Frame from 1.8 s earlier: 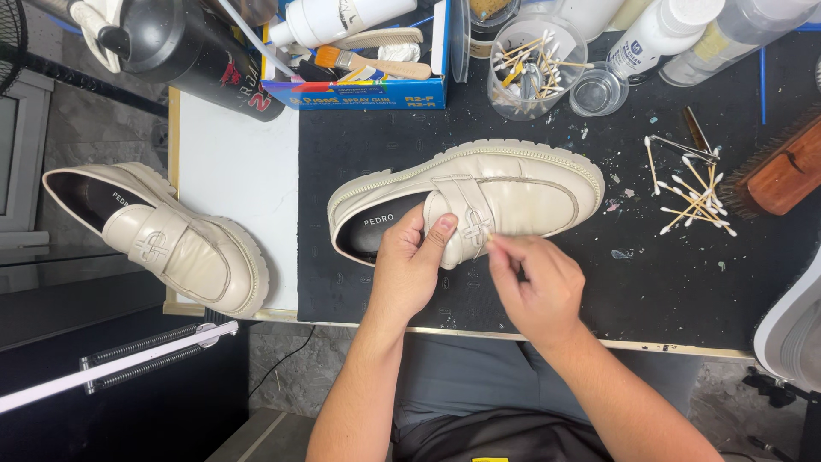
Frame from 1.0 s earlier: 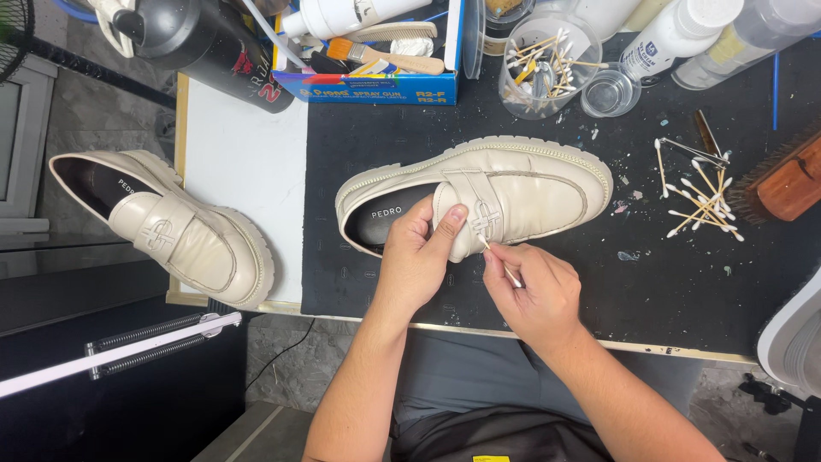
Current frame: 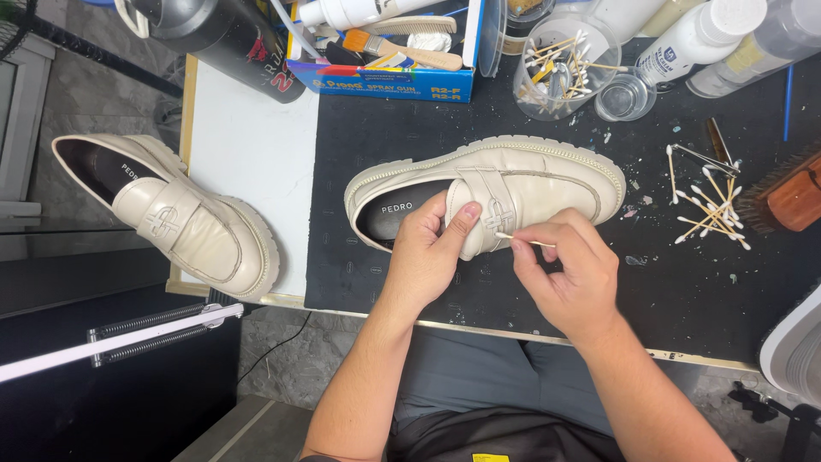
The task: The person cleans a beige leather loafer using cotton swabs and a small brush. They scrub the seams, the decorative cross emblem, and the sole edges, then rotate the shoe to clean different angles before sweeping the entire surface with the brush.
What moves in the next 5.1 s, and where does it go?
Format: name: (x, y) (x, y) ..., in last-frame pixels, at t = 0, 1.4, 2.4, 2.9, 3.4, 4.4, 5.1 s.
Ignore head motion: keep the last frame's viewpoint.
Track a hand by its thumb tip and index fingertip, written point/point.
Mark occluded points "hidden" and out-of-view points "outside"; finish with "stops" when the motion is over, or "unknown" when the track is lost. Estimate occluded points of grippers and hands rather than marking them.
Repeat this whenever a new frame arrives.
beige leather loafer: (488, 196) (488, 191) (488, 190) (489, 191) (487, 189) (469, 219) (468, 218)
wooden cotton swab: (523, 240) (492, 226) (496, 237) (492, 229) (538, 242) (491, 254) (491, 262)
left hand: (475, 206)/(484, 195) (471, 187)/(477, 188) (472, 186)/(478, 181) (471, 184)/(478, 182) (492, 208)/(486, 180) (465, 269)/(448, 219) (463, 264)/(446, 215)
right hand: (517, 239)/(521, 233) (500, 244)/(490, 232) (507, 250)/(501, 244) (508, 244)/(494, 232) (540, 249)/(538, 236) (490, 272)/(498, 272) (490, 283)/(500, 283)

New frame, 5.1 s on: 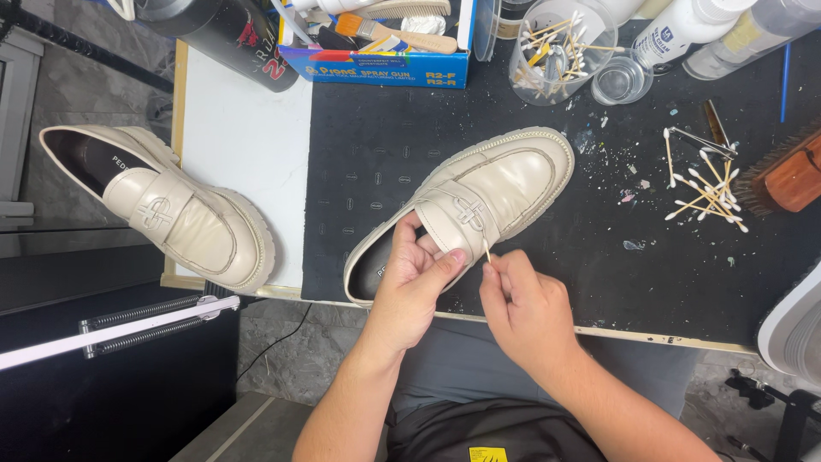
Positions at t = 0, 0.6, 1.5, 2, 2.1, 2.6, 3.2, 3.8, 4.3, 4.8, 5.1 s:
beige leather loafer: (464, 208) (462, 209) (467, 213) (477, 212) (478, 213) (499, 214) (502, 216) (507, 210) stops
wooden cotton swab: (488, 252) (478, 264) (581, 223) (575, 228) (573, 229) (602, 230) (647, 89) (684, 147) (535, 228) (525, 223) (521, 222)
left hand: (459, 254)/(442, 205) (429, 233)/(438, 208) (404, 237)/(405, 219) (455, 285)/(455, 266) (452, 283)/(442, 246) (468, 245)/(463, 215) (480, 264)/(457, 194) (472, 236)/(479, 177) stops
right hand: (486, 273)/(496, 273) (483, 275)/(489, 269) (572, 232)/(579, 227) (568, 238)/(575, 230) (566, 237)/(573, 230) (591, 234)/(605, 228) (664, 78)/(669, 82) (714, 161)/(733, 168) (564, 238)/(564, 229) (549, 234)/(541, 218) (549, 236)/(539, 217)

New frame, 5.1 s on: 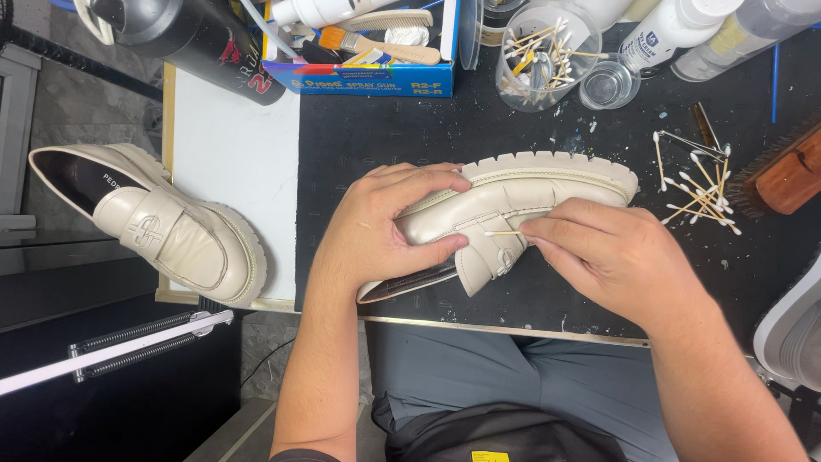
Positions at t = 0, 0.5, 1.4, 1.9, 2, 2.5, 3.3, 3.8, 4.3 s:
wooden cotton swab: (509, 232) (508, 226) (499, 242) (499, 240) (510, 231) (518, 256) (509, 263) (518, 261) (508, 278)
left hand: (462, 246)/(464, 185) (455, 230)/(464, 184) (450, 224)/(463, 182) (449, 221)/(461, 182) (448, 223)/(458, 184) (448, 221)/(463, 183) (445, 222)/(458, 184) (440, 208)/(461, 181) (438, 205)/(464, 180)
right hand: (538, 245)/(527, 227) (533, 245)/(523, 230) (508, 260)/(511, 250) (508, 261)/(511, 251) (520, 251)/(523, 240) (529, 263)/(529, 251) (510, 278)/(514, 272) (522, 273)/(527, 264) (519, 293)/(518, 282)

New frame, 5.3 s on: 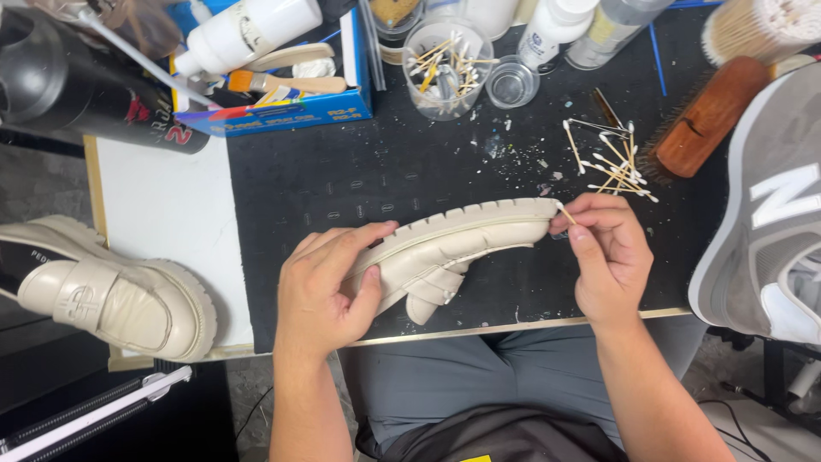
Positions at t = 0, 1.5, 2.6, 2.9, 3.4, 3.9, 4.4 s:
beige leather loafer: (434, 254) (432, 265) (422, 250) (460, 240) (490, 236) (479, 217) (483, 228)
wooden cotton swab: (570, 217) (549, 223) (602, 187) (615, 193) (643, 205) stops
left hand: (376, 271)/(387, 226) (355, 294)/(344, 247) (358, 317)/(281, 226) (366, 294)/(381, 246) (341, 256)/(403, 258) (317, 267)/(376, 251) (368, 314)/(330, 223)
right hand: (576, 228)/(576, 222) (546, 228)/(552, 225) (602, 194)/(616, 187) (589, 208)/(596, 188) (541, 200)/(529, 155) (555, 206)/(590, 149) (606, 234)/(592, 135)

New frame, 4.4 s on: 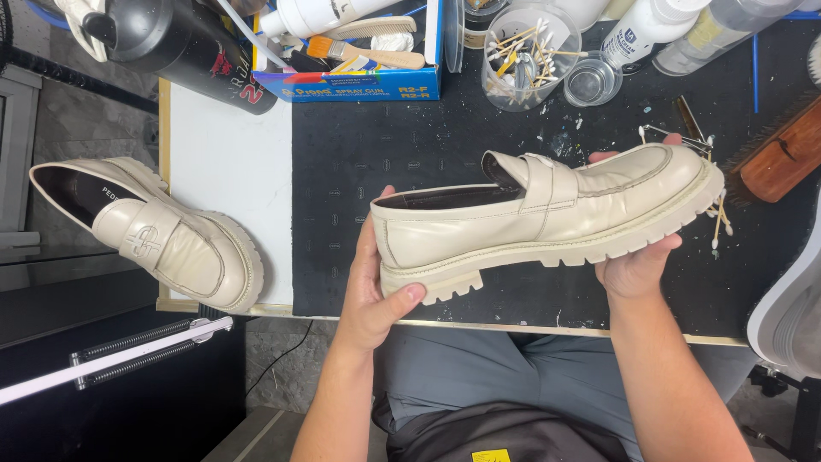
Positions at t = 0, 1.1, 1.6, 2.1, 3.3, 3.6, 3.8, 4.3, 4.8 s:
beige leather loafer: (545, 221) (542, 221) (540, 221) (505, 224) (515, 240) (538, 241) (550, 242) (539, 242) (491, 213)
left hand: (419, 288)/(389, 196) (422, 281)/(385, 199) (421, 289)/(386, 203) (408, 282)/(368, 208) (425, 272)/(395, 263) (433, 289)/(408, 286) (438, 290)/(383, 292) (434, 302)/(362, 243) (390, 273)/(328, 201)
right hand: (678, 243)/(670, 144) (660, 247)/(671, 139) (648, 247)/(665, 138) (599, 265)/(654, 137) (669, 248)/(639, 184) (725, 225)/(663, 201) (737, 216)/(671, 196) (727, 193)/(647, 172) (662, 202)/(609, 166)

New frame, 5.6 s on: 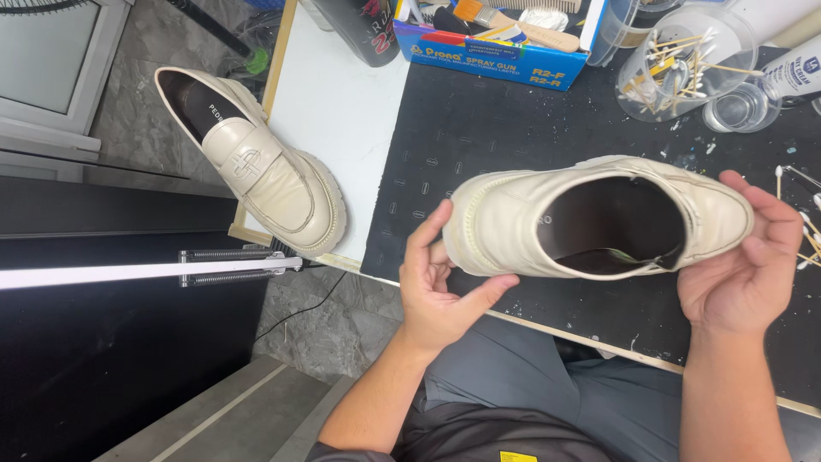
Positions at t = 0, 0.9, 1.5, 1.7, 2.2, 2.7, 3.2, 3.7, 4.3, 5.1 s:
beige leather loafer: (600, 218) (570, 234) (505, 225) (507, 242) (543, 248) (547, 249) (578, 212) (545, 213) (545, 211) (551, 208)
wooden cotton swab: hidden hidden hidden hidden (779, 256) (790, 137) (794, 130) (757, 138) (764, 145) (648, 247)
left hand: (510, 282)/(446, 201) (427, 248)/(429, 214) (494, 354)/(469, 303) (563, 356)/(541, 326) (669, 325)/(649, 301) (683, 319)/(639, 295) (735, 245)/(700, 229) (653, 260)/(609, 256) (685, 249)/(647, 223) (679, 211)/(650, 207)
right hand: (751, 239)/(748, 202) (709, 223)/(713, 177) (565, 195)/(573, 171) (713, 234)/(714, 221) (781, 263)/(787, 261) (788, 147)/(796, 135) (800, 127)/(810, 132) (760, 137)/(773, 142) (766, 149)/(782, 152) (648, 262)/(647, 245)

